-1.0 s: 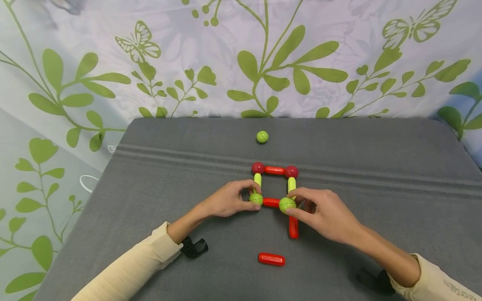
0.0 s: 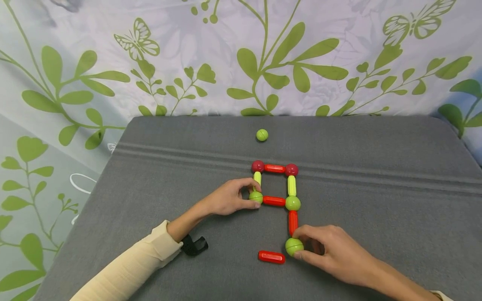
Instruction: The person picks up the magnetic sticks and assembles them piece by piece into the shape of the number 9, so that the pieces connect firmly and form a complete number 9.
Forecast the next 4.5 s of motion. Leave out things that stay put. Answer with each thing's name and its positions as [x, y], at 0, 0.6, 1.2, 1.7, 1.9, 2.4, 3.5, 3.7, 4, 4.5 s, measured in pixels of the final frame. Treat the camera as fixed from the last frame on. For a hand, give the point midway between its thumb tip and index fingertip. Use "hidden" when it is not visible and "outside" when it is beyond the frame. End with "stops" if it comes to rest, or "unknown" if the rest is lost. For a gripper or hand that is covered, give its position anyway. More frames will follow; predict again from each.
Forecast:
red magnetic stick: [271, 257] [271, 257] [271, 257] [271, 257] [271, 257] [271, 257] [271, 257] [271, 257] [270, 256] [268, 244]
right hand: [296, 250] [296, 249] [293, 247] [293, 248] [293, 248] [295, 244] [273, 261] [274, 261] [274, 260] [273, 248]

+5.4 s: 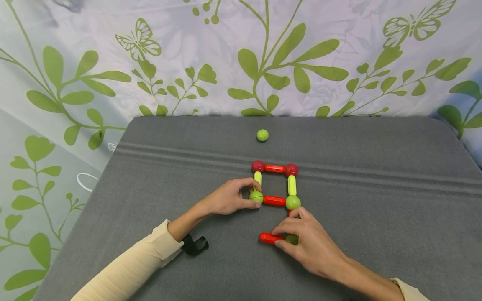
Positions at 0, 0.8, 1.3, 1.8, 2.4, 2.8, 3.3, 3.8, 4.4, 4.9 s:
left hand: [263, 200] [263, 201] [263, 201] [263, 201] [263, 201] [264, 201] [264, 201] [263, 201] [257, 174] [252, 139]
right hand: [276, 243] [276, 247] [276, 245] [276, 245] [277, 241] [281, 233] [290, 248] stops

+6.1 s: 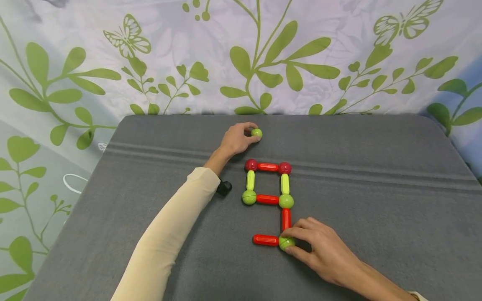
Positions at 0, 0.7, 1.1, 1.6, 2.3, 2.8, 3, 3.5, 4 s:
green magnetic ball: [256, 134] [255, 135] [247, 134] [238, 154] [237, 195] [241, 226] [243, 230] [246, 238] hidden
left hand: [262, 133] [260, 133] [252, 133] [243, 153] [242, 196] [247, 227] [248, 233] [251, 243] unknown

